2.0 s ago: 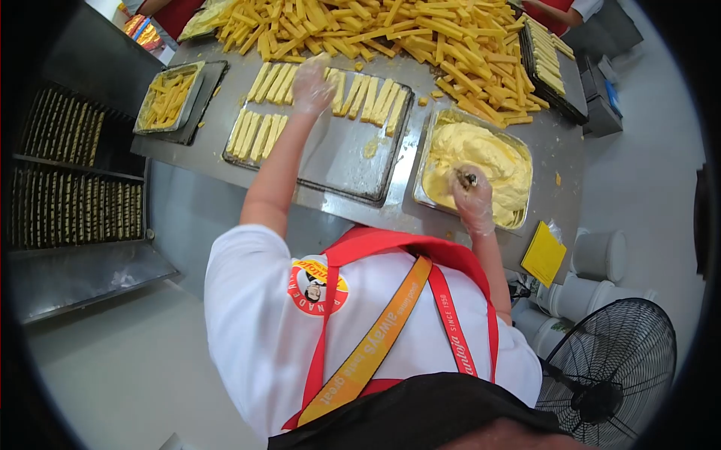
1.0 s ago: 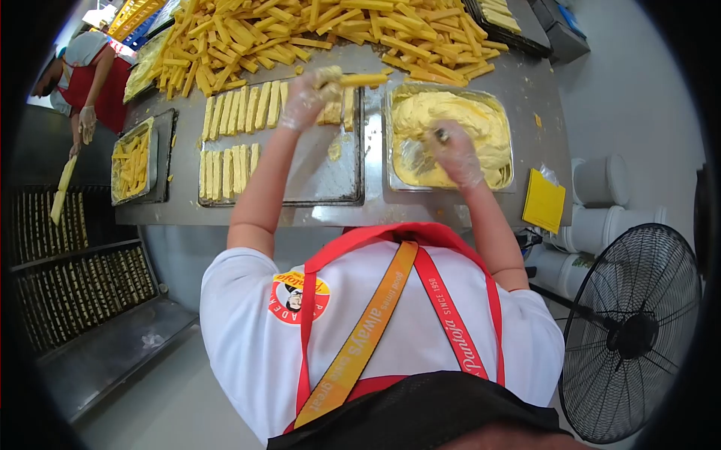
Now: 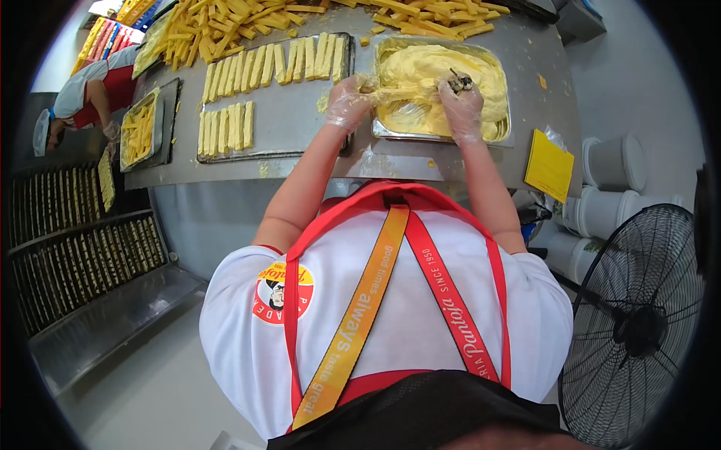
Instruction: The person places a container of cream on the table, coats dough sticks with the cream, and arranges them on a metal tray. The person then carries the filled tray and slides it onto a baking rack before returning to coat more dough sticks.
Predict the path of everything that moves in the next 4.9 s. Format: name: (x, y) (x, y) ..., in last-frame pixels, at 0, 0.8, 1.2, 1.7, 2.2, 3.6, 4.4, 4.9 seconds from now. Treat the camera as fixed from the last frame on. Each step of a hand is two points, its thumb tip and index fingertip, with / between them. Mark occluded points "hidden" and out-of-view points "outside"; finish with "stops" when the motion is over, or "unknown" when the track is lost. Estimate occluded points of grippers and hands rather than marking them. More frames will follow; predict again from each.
metal spatula with dark handle: (457, 83) (449, 87) (439, 81) (433, 87) (405, 104) (455, 88) (449, 93) (410, 107)
yellow dough stick: (399, 93) (256, 120) stops
yellow dough stick: hidden hidden hidden hidden (391, 22) (395, 96) (263, 119) (261, 121)
left hand: (381, 96)/(372, 88) (258, 144)/(252, 143) (271, 104)/(246, 101) (375, 8)/outside (369, 25)/(367, 18) (380, 97)/(376, 91) (264, 141)/(258, 142) (332, 66)/(315, 56)
right hand: (440, 83)/(441, 80) (433, 86)/(438, 83) (422, 86)/(425, 86) (422, 85)/(426, 79) (398, 102)/(400, 96) (436, 84)/(435, 83) (432, 93)/(436, 88) (405, 107)/(406, 97)

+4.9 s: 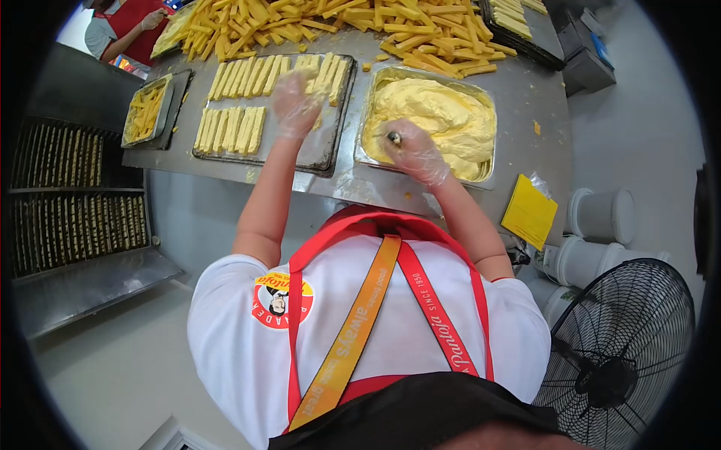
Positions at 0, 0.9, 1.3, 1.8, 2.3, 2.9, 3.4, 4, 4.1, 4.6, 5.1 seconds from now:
metal spatula with dark handle: (393, 138) (418, 106) (424, 102) (443, 113) (439, 109) (440, 122) (441, 120) (406, 127) (390, 138) (422, 108) (408, 124)
yellow dough stick: hidden hidden (381, 63) (382, 128) (384, 125) (381, 125) (267, 127) stops
left hand: (326, 89)/(312, 76) (396, 30)/(397, 24) (358, 64)/(362, 55) (368, 136)/(364, 121) (364, 138)/(364, 118) (368, 137)/(361, 129) (264, 146)/(258, 146) (337, 77)/(326, 62) (380, 60)/(373, 45) (405, 49)/(398, 42) (357, 113)/(358, 106)
right hand: (388, 137)/(390, 128) (398, 111)/(403, 106) (408, 112)/(411, 106) (419, 114)/(419, 112) (421, 113)/(421, 112) (421, 117)/(420, 116) (423, 119)/(429, 117) (399, 125)/(402, 119) (380, 146)/(382, 135) (410, 111)/(411, 106) (402, 122)/(406, 117)

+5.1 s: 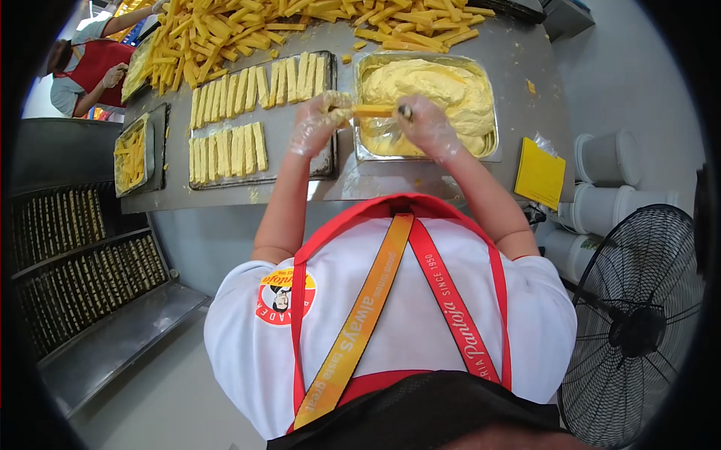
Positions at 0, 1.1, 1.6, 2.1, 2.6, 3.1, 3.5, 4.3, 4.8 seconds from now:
metal spatula with dark handle: (404, 112) (440, 102) (437, 97) (430, 99) (408, 111) (388, 126) (390, 114) (420, 107) (436, 102)
yellow dough stick: (370, 110) (378, 119) (380, 125) (270, 140) stops
yellow dough stick: hidden hidden hidden hidden hidden hidden (381, 12) (374, 126) (380, 123)
left hand: (350, 112)/(349, 104) (363, 128)/(353, 118) (361, 137)/(353, 134) (272, 164)/(267, 163) (297, 115)/(269, 108) (380, 20)/(373, 11) (374, 18)/(368, 13) (361, 133)/(356, 116) (365, 129)/(357, 115)
right hand: (397, 112)/(400, 105) (413, 107)/(417, 95) (418, 101)/(418, 104) (414, 104)/(419, 102) (399, 111)/(401, 103) (382, 131)/(381, 121) (385, 119)/(382, 110) (411, 120)/(413, 115) (417, 105)/(418, 102)

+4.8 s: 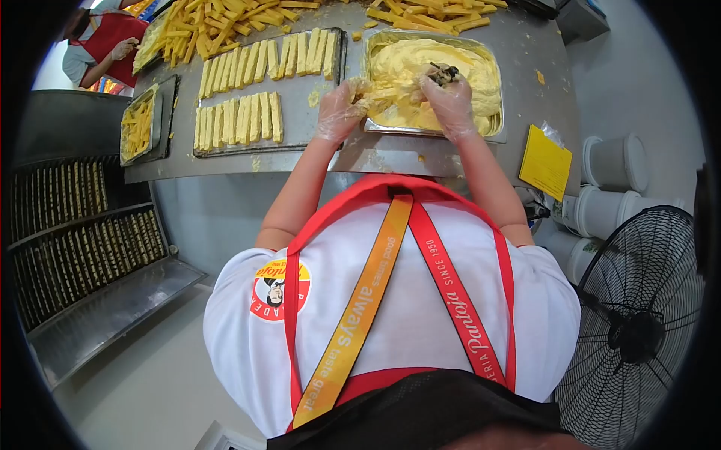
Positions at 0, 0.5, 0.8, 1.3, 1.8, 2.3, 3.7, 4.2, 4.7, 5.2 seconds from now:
metal spatula with dark handle: (442, 75) (440, 78) (445, 81) (423, 99) (413, 90) (424, 76) (445, 73) (444, 71) (438, 75) (429, 73)
yellow dough stick: (385, 93) (381, 92) (303, 92) (284, 112) hidden hidden (284, 113) stops
yellow dough stick: hidden hidden hidden hidden hidden hidden (385, 94) (386, 95) (293, 113) (293, 113)
left hand: (370, 99)/(363, 85) (367, 104)/(362, 96) (302, 120)/(292, 120) (287, 134)/(271, 137) (361, 32)/(359, 21) (373, 15)/(378, 10) (370, 98)/(361, 84) (369, 103)/(367, 94) (297, 134)/(289, 136) (295, 129)/(271, 120)
right hand: (423, 76)/(424, 74) (421, 76)/(418, 75) (425, 82)/(428, 79) (405, 99)/(409, 91) (400, 98)/(401, 96) (408, 79)/(411, 74) (424, 77)/(427, 74) (426, 69)/(423, 72) (423, 79)/(426, 79) (412, 79)/(413, 77)

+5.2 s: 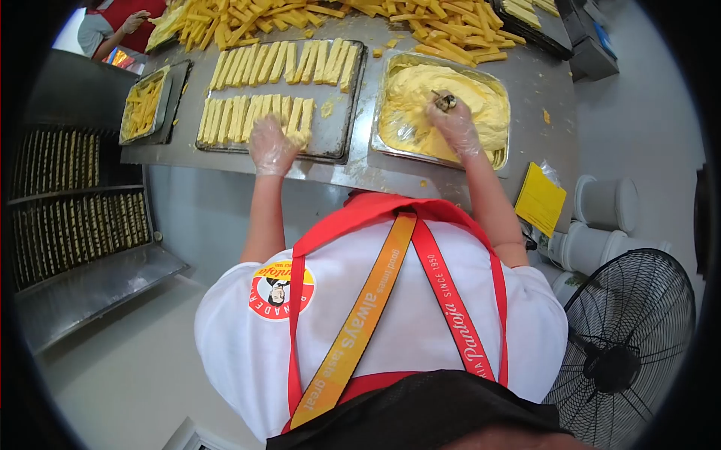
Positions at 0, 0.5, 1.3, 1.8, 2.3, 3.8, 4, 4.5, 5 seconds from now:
metal spatula with dark handle: (445, 102) (424, 113) (408, 124) (446, 106) (461, 97) (442, 101) (417, 119) (445, 96) (428, 131)
yellow dough stick: hidden hidden (405, 42) (400, 108) (399, 114) (316, 126) stops
yellow dough stick: hidden hidden hidden hidden hidden hidden hidden (377, 4) (388, 123)
left hand: (305, 137)/(283, 125) (401, 30)/(402, 15) (387, 49)/(386, 42) (381, 123)/(381, 109) (382, 118)/(376, 104) (338, 88)/(311, 79) (371, 41)/(363, 25) (371, 19)/(372, 10) (376, 129)/(375, 117)
right hand: (428, 106)/(429, 104) (414, 110)/(417, 102) (400, 126)/(402, 119) (432, 112)/(434, 111) (439, 96)/(440, 96) (427, 104)/(433, 97) (401, 129)/(404, 120) (433, 95)/(439, 89) (417, 127)/(420, 118)

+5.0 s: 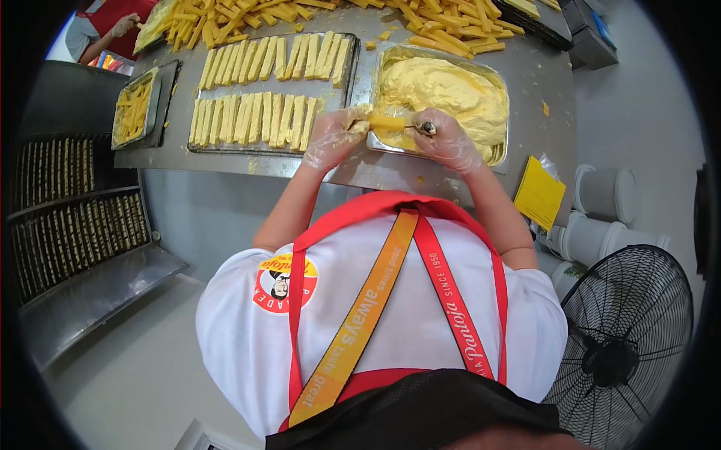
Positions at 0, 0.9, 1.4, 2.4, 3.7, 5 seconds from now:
metal spatula with dark handle: (425, 128) (461, 95) (465, 102) (452, 95) (427, 109) (464, 103)
yellow dough stick: (383, 120) (396, 114) (399, 117) (317, 121) hidden (317, 125)
yellow dough stick: hidden hidden hidden hidden (390, 79) (398, 110)
left hand: (370, 127)/(369, 115) (372, 119)/(374, 99) (376, 126)/(377, 113) (322, 150)/(307, 147) (368, 82)/(371, 69) (380, 120)/(375, 107)
right hand: (413, 124)/(416, 115) (438, 100)/(440, 95) (443, 100)/(442, 98) (433, 100)/(438, 101) (412, 115)/(414, 111) (444, 97)/(443, 93)

